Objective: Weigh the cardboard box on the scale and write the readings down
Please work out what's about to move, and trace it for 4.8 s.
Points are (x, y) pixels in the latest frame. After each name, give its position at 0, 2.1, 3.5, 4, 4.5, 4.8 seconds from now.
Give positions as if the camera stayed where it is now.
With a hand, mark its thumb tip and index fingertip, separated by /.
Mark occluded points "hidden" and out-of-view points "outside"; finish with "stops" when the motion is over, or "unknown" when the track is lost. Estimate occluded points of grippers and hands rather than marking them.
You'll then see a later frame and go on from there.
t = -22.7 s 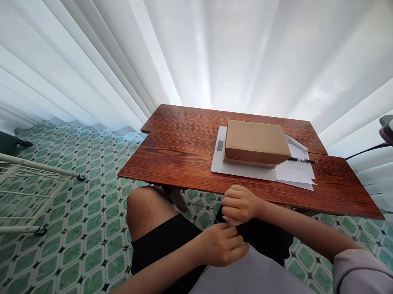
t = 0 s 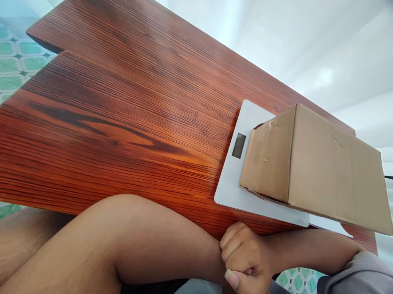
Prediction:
left hand: (240, 263)/(245, 257) outside unknown
right hand: (226, 282)/(251, 272) (212, 274)/(238, 271) outside/(246, 273) outside/(244, 272) outside/(251, 280) outside

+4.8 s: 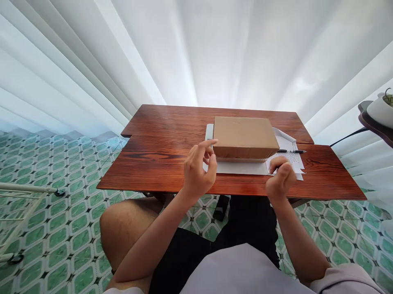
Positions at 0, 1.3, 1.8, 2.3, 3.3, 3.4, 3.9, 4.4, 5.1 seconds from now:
brown cardboard box: (244, 138) (244, 138) (231, 131) (194, 119) (151, 135) (153, 135) (155, 138) stops
left hand: (212, 157)/(218, 144) (220, 152)/(213, 137) (205, 144)/(201, 130) (158, 131)/(162, 118) (114, 132)/(126, 132) (117, 133)/(128, 133) (123, 135)/(132, 143) (125, 139)/(134, 152) (147, 136)/(136, 111)

